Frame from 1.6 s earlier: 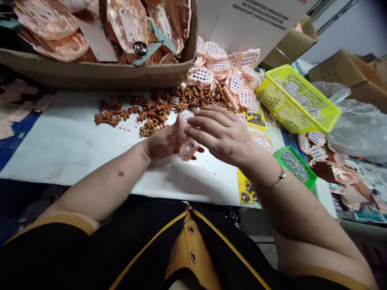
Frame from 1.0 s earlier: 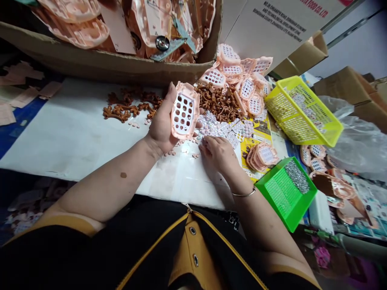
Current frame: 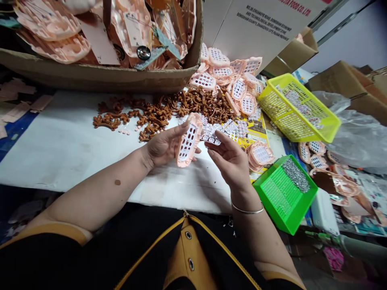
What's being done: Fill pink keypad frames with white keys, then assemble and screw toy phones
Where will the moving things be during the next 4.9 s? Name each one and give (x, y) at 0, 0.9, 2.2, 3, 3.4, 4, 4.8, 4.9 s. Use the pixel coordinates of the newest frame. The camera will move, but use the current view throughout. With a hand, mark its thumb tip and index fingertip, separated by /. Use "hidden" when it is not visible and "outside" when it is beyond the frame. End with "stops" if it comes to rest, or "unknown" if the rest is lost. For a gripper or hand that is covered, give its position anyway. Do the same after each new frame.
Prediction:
pink keypad frame: (189, 140) (192, 141) (166, 110) (189, 139) (186, 134) (182, 131) (270, 153) (268, 151)
white key sheet: (211, 135) (200, 135) (167, 111) (188, 140) (186, 135) (182, 131) (271, 152) (269, 149)
left hand: (189, 122)/(201, 131) (187, 126)/(199, 133) (151, 88)/(171, 91) (185, 128)/(199, 125) (183, 119)/(198, 121) (169, 109)/(193, 109) (195, 130)/(203, 129) (194, 128)/(201, 127)
right hand: (209, 150)/(213, 136) (208, 148)/(200, 137) (186, 143)/(186, 149) (206, 130)/(206, 132) (194, 153)/(190, 154) (187, 169)/(189, 153) (268, 160)/(262, 165) (265, 160)/(259, 164)

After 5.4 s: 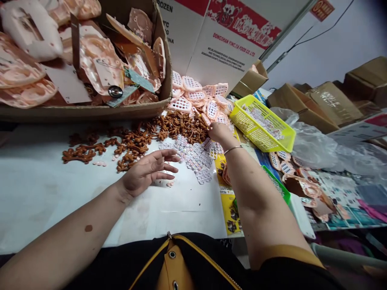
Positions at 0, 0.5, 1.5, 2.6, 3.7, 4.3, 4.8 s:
pink keypad frame: (220, 123) (193, 137) (148, 144) (164, 159) stops
white key sheet: (203, 175) (203, 175) (203, 175) (203, 175) (203, 175) (201, 178) (199, 185)
left hand: (165, 159)/(175, 153) (157, 142)/(176, 154) (130, 126)/(158, 126) (155, 144)/(170, 140) (149, 144)/(168, 144) (149, 144)/(171, 143) (152, 150)/(170, 147)
right hand: (208, 129)/(207, 130) (207, 153)/(198, 148) (170, 166)/(168, 166) (169, 178)/(162, 180) (158, 205)/(159, 177) (201, 183)/(202, 175) (215, 178)/(210, 169)

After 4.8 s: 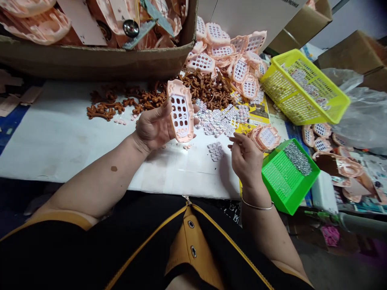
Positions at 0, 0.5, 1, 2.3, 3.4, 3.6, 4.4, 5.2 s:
pink keypad frame: (180, 111) (180, 111) (183, 115) (189, 125) (266, 117) (281, 126) hidden (271, 132)
white key sheet: (216, 151) (221, 144) (221, 144) (190, 125) (265, 116) (281, 125) hidden (271, 132)
left hand: (172, 98)/(190, 100) (172, 102)/(190, 99) (176, 103)/(194, 104) (183, 113)/(193, 122) (186, 108)/(204, 112) (189, 114)/(203, 113) (183, 107)/(195, 109) (176, 93)/(187, 88)
right hand: (235, 143)/(230, 135) (223, 151)/(220, 141) (228, 140)/(226, 134) (198, 131)/(185, 127) (251, 136)/(248, 123) (271, 134)/(265, 130) unknown

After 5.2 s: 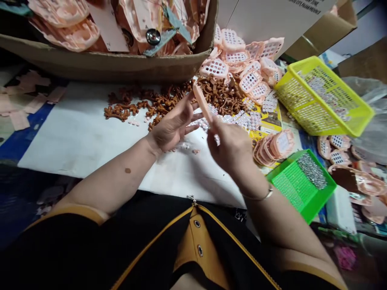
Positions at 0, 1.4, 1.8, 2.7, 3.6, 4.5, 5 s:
pink keypad frame: (203, 103) (194, 108) (192, 112) (167, 92) (189, 116) (195, 120) (187, 109)
left hand: (193, 100)/(202, 95) (183, 95)/(207, 105) (179, 89)/(206, 105) (142, 60)/(176, 66) (177, 91)/(196, 98) (185, 96)/(206, 111) (170, 85)/(193, 92)
right hand: (212, 131)/(207, 114) (231, 122)/(226, 114) (212, 129)/(214, 114) (202, 129)/(197, 120) (216, 123)/(216, 120) (198, 149)/(191, 140) (220, 128)/(215, 122)

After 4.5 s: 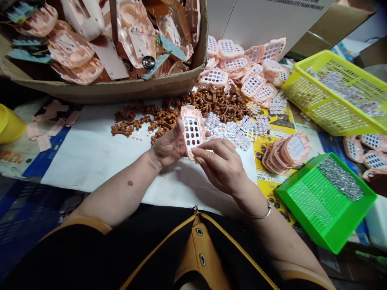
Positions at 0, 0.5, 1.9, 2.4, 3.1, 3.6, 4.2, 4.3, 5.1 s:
pink keypad frame: (193, 132) (184, 123) (195, 139) (194, 137) (195, 137) (192, 135) (194, 134) (193, 135) outside
white key sheet: hidden (224, 136) (197, 140) (193, 137) (195, 137) (192, 133) (194, 132) (193, 132) hidden
left hand: (181, 112)/(205, 122) (165, 104)/(190, 106) (172, 122)/(210, 132) (176, 121)/(212, 128) (181, 131)/(208, 133) (182, 139)/(208, 132) (180, 133)/(213, 133) (179, 132)/(213, 134) (250, 154)/(253, 137)
right hand: (197, 162)/(189, 153) (223, 136)/(218, 130) (205, 132)/(201, 132) (190, 163)/(191, 140) (186, 168)/(192, 139) (185, 170)/(191, 138) (187, 163)/(185, 142) (191, 160)/(186, 143) (358, 186)/outside

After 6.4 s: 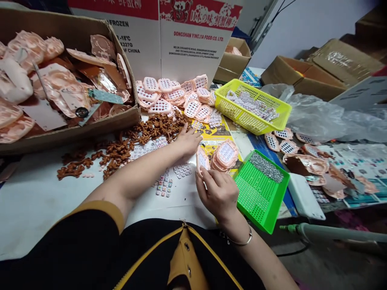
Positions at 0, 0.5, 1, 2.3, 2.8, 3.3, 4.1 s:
pink keypad frame: (203, 162) (199, 159) (201, 161) hidden (202, 162) (202, 155) (172, 159)
white key sheet: (203, 162) (200, 159) (201, 160) hidden (202, 162) (203, 153) hidden
left hand: (198, 144)/(201, 141) (196, 132)/(203, 127) (201, 144)/(205, 142) (234, 139)/(238, 146) (220, 139)/(224, 141) (142, 163)/(141, 152) (122, 145)/(126, 141)
right hand: (197, 173)/(198, 168) (196, 171)/(196, 167) (196, 171)/(198, 168) (205, 179)/(208, 180) (208, 174)/(211, 175) (203, 166)/(202, 168) (155, 131)/(157, 128)

